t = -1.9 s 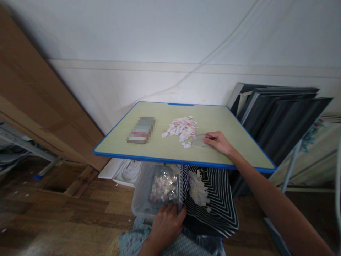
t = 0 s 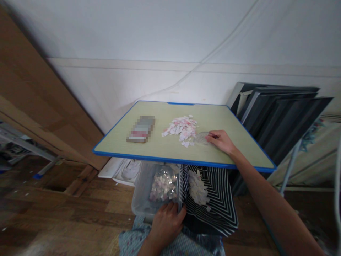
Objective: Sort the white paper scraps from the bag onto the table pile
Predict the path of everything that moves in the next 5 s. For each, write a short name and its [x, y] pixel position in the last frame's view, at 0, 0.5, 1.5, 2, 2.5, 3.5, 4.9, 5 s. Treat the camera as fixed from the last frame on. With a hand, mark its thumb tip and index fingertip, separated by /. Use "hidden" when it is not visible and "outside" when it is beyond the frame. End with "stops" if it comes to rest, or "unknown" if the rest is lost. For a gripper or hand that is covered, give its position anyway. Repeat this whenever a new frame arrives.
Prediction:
clear plastic protractor: [202, 138] [203, 139] [205, 137] [205, 141] [208, 144] [208, 150] stops
right hand: [205, 138]/[214, 143] [205, 138]/[215, 143] [206, 136]/[213, 142] [208, 140]/[216, 145] [210, 144]/[215, 149] [209, 148]/[217, 151] [208, 149]/[212, 152] [207, 149]/[211, 152]

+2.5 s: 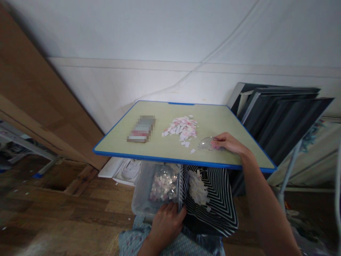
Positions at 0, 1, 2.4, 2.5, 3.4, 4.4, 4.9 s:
clear plastic protractor: [208, 144] [208, 150] [208, 151] [207, 150] [194, 148] [179, 152] [182, 148]
right hand: [211, 144]/[215, 149] [209, 148]/[218, 151] [208, 149]/[212, 152] [207, 149]/[211, 153] [193, 147]/[199, 148] [182, 151]/[192, 153] [186, 149]/[195, 152]

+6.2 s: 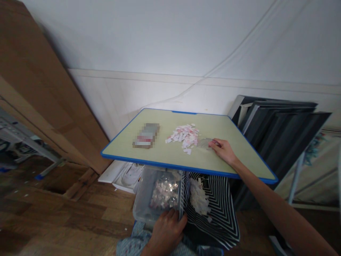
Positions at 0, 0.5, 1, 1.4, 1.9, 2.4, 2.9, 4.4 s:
clear plastic protractor: [206, 144] [204, 148] [207, 152] [201, 154] [178, 152] [179, 157] [182, 151] [202, 153]
right hand: [208, 143]/[209, 148] [207, 146]/[213, 152] [208, 149]/[216, 155] [204, 152]/[211, 157] [183, 151]/[189, 157] [183, 156]/[190, 162] [189, 151]/[191, 157] [205, 150]/[214, 155]

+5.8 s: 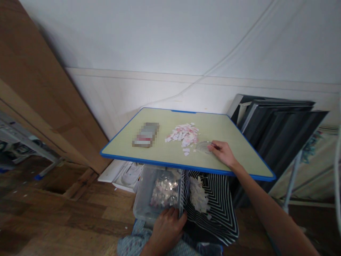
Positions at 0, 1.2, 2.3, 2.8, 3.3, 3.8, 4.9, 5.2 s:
clear plastic protractor: [204, 147] [209, 160] [188, 157] [182, 155] [184, 149] [201, 144] [204, 150] [205, 152]
right hand: [208, 146]/[215, 152] [208, 156]/[218, 160] [192, 154]/[200, 159] [186, 154]/[194, 159] [189, 149]/[195, 155] [206, 144]/[206, 147] [207, 147]/[209, 152] [209, 147]/[210, 153]

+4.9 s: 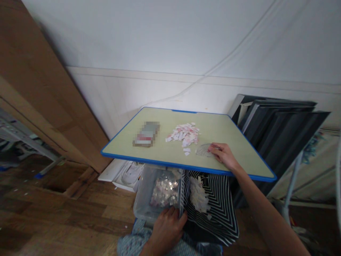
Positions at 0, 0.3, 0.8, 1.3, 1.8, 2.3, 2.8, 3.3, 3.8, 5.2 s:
clear plastic protractor: [205, 150] [206, 152] [208, 158] [208, 158] [208, 156] [205, 145] [207, 146] [206, 153] [206, 154] [205, 158]
right hand: [208, 147]/[209, 152] [209, 147]/[211, 153] [209, 154]/[213, 159] [208, 154]/[213, 159] [209, 152]/[212, 158] [207, 144]/[208, 149] [209, 146]/[211, 151] [209, 150]/[213, 157] [210, 150]/[214, 157] [209, 155]/[217, 161]

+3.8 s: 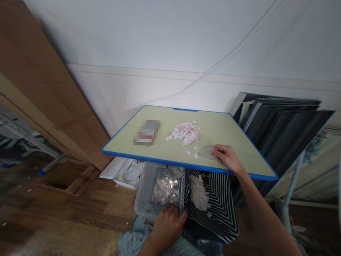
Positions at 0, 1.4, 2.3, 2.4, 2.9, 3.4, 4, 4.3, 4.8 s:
clear plastic protractor: [207, 152] [206, 156] [206, 148] [205, 147] [210, 151] [209, 158] [204, 150] [199, 151] [204, 158]
small white paper scrap: [189, 152] [189, 152] [189, 152] [189, 152] [189, 152] [189, 152] [189, 152] [188, 152] [196, 164]
right hand: [211, 149]/[215, 156] [210, 153]/[218, 159] [211, 148]/[216, 155] [210, 147]/[213, 153] [213, 148]/[218, 155] [211, 153]/[221, 159] [208, 150]/[215, 156] [205, 151]/[210, 156] [208, 154]/[213, 161]

